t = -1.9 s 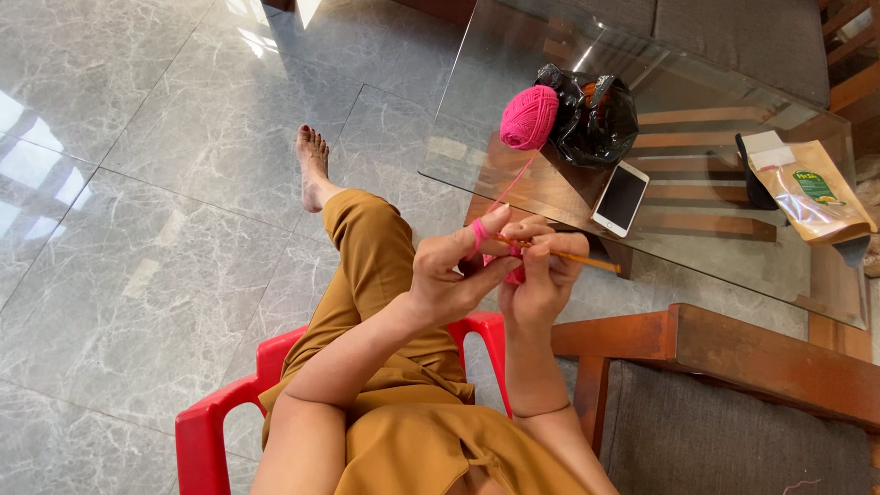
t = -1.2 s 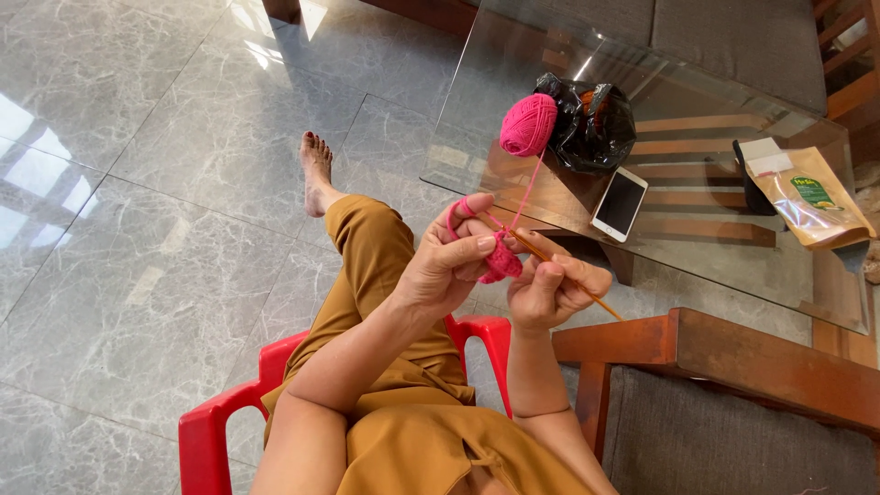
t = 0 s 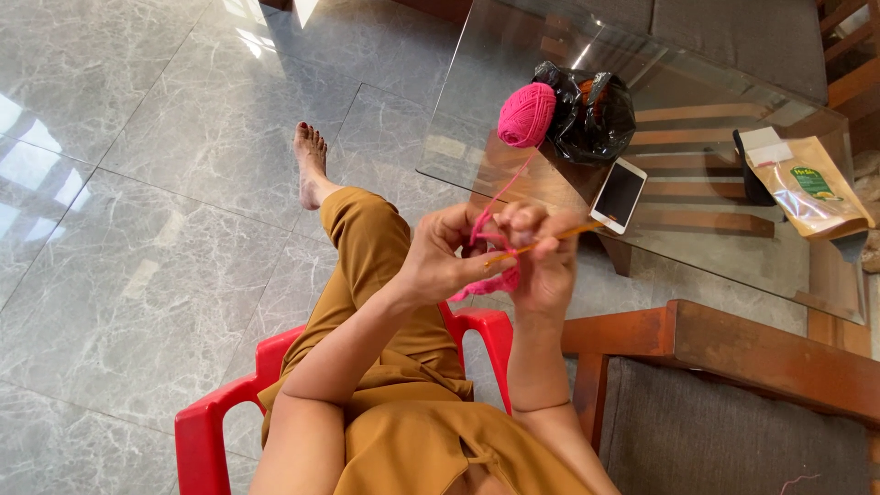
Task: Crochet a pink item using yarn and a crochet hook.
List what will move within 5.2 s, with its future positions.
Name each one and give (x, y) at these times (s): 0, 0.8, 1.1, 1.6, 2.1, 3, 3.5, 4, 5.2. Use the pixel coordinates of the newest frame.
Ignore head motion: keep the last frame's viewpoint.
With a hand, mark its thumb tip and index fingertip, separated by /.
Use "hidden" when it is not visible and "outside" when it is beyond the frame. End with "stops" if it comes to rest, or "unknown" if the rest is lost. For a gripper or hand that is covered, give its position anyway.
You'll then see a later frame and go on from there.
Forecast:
orange crochet hook: (545, 243) (561, 211) (548, 207) (509, 212) (550, 201) (557, 195) (527, 197) (536, 193) (624, 211)
pink crocheted strip: (492, 283) (501, 211) (479, 222) (466, 215) (477, 230) (465, 242) (446, 252) (465, 250) (536, 223)
left hand: (514, 263)/(501, 242) (465, 201)/(440, 148) (505, 227)/(498, 173) (486, 222)/(472, 189) (482, 229)/(477, 196) (456, 254)/(464, 259) (434, 255)/(448, 255) (436, 284)/(440, 261) (466, 246)/(455, 241)
right hand: (548, 244)/(541, 244) (561, 206)/(559, 208) (553, 207)/(548, 206) (503, 206)/(502, 208) (533, 193)/(539, 195) (552, 188)/(559, 193) (520, 191)/(526, 195) (535, 187)/(538, 190) (609, 195)/(610, 205)

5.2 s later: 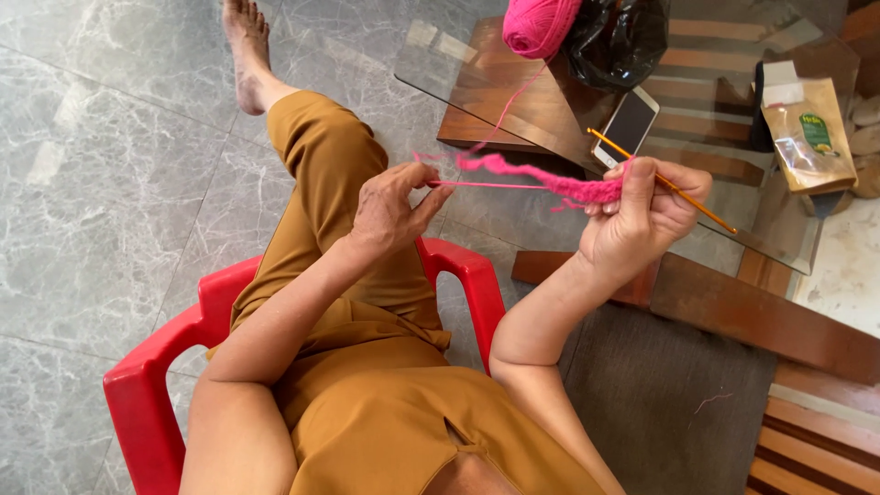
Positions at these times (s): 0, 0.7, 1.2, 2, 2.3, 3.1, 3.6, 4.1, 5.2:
orange crochet hook: (661, 180) (644, 189) (576, 122) (505, 109) (505, 123) (562, 284) (583, 333) (589, 336) (673, 322)
pink crocheted strip: (547, 180) (549, 213) (465, 173) (396, 154) (405, 160) (479, 341) (508, 360) (505, 361) (551, 316)
left hand: (450, 192)/(437, 184) (460, 186)/(470, 148) (384, 208)/(398, 221) (299, 189)/(302, 179) (301, 172)/(294, 128) (483, 315)/(508, 298) (499, 334)/(514, 328) (493, 346)/(494, 342) (426, 203)/(447, 209)
right hand: (648, 157)/(644, 169) (645, 181)/(644, 184) (576, 113)/(580, 121) (504, 98)/(511, 109) (496, 109)/(501, 116) (559, 286)/(556, 277) (564, 344)/(574, 325) (571, 346)/(578, 327) (701, 328)/(689, 317)

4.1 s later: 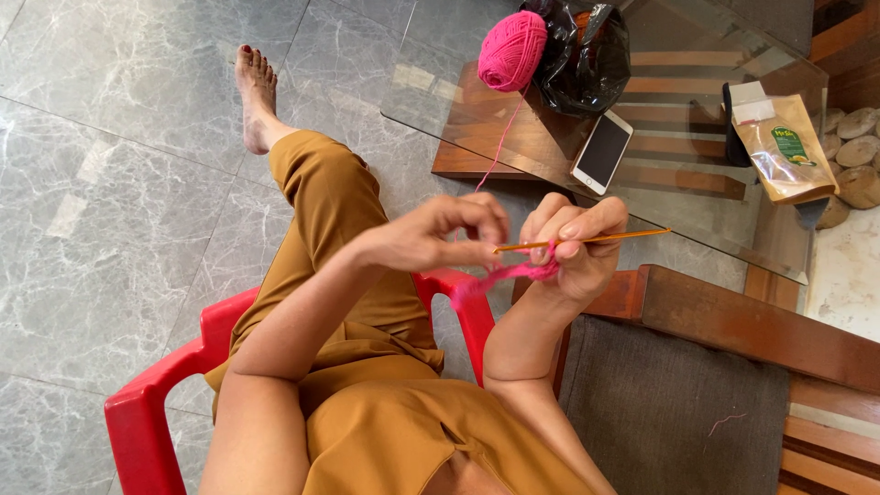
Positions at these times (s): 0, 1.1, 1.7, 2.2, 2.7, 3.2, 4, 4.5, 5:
orange crochet hook: (582, 241) (659, 239) (778, 426) (782, 425) (625, 197) (485, 184) (488, 204) (493, 194) (479, 184)
pink crocheted strip: (512, 272) (552, 249) (642, 391) (652, 404) (558, 274) (433, 260) (446, 272) (427, 221) (394, 258)
left hand: (500, 259)/(502, 260) (438, 146)/(456, 152) (547, 38)/(524, 55) unknown
right hand: (567, 249)/(572, 237) (682, 239)/(672, 234) (802, 418)/(790, 406) (806, 419)/(790, 409) (613, 210)/(621, 213) (490, 181)/(486, 182) (495, 200)/(489, 194) (485, 186)/(489, 189) (483, 182)/(481, 180)

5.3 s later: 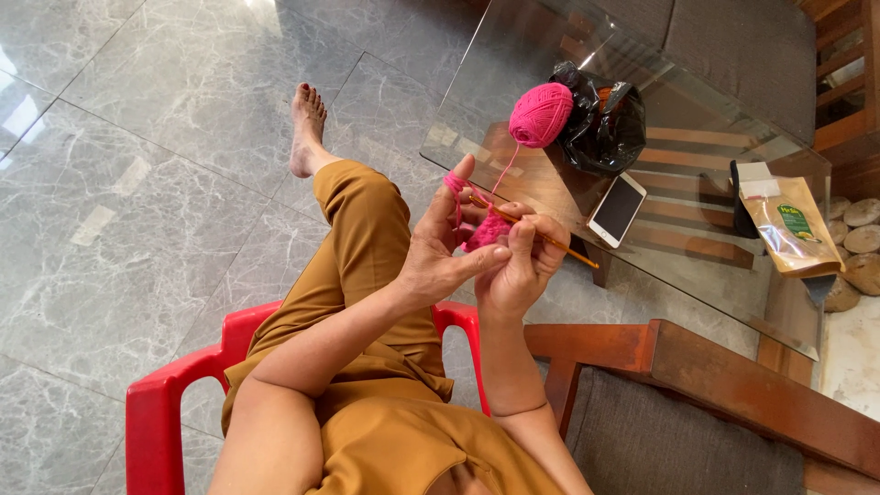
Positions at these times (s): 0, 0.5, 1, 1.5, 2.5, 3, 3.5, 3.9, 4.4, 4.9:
orange crochet hook: (538, 234) (529, 239) (526, 234) (525, 231) (528, 233) (535, 239) (539, 265) (555, 238) (551, 232) (550, 223)
pink crocheted strip: (487, 232) (464, 240) (454, 238) (434, 251) (460, 247) (437, 264) (437, 260) (451, 251) (455, 248) (448, 241)
left hand: (509, 255)/(471, 163) (491, 248)/(476, 174) (487, 254)/(481, 193) (461, 265)/(475, 209) (489, 261)/(480, 207) (465, 277)/(474, 245) (463, 264)/(464, 254) (483, 270)/(488, 222) (485, 262)/(480, 217) (478, 257)/(477, 218)
right hand: (529, 221)/(532, 225) (516, 230)/(518, 232) (523, 232)/(522, 230) (515, 232)/(516, 228) (526, 234)/(524, 231) (519, 244)/(522, 239) (507, 260)/(511, 262) (541, 236)/(540, 235) (536, 231)/(540, 228) (535, 227)/(536, 226)

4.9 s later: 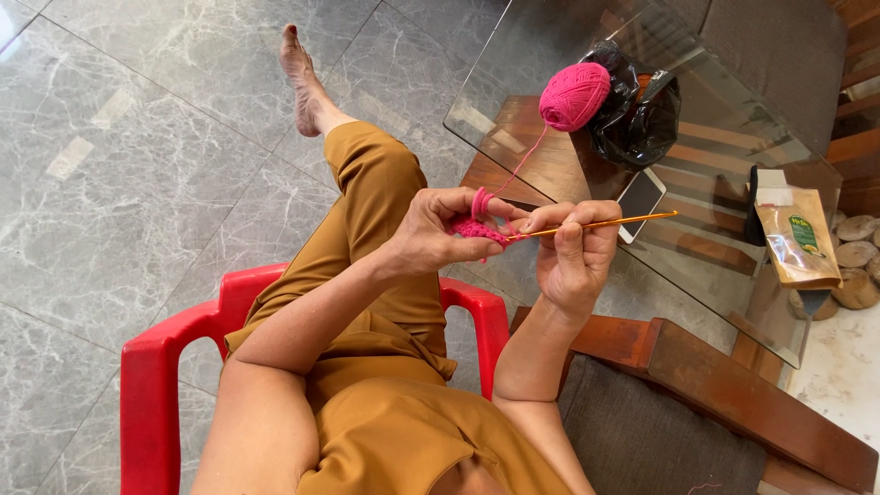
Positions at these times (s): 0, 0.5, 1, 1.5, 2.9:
orange crochet hook: (591, 224) (587, 246) (574, 250) (561, 281) (580, 278)
pink crocheted strip: (477, 231) (476, 227) (475, 221) (489, 219) (486, 263)
left hand: (508, 252)/(513, 210) (505, 243)/(508, 210) (500, 227)/(503, 206) (520, 219)/(512, 187) (522, 259)/(503, 146)
right hand: (576, 227)/(574, 224) (555, 238)/(555, 245) (533, 234)/(533, 243) (537, 251)/(541, 247) (564, 271)/(573, 268)

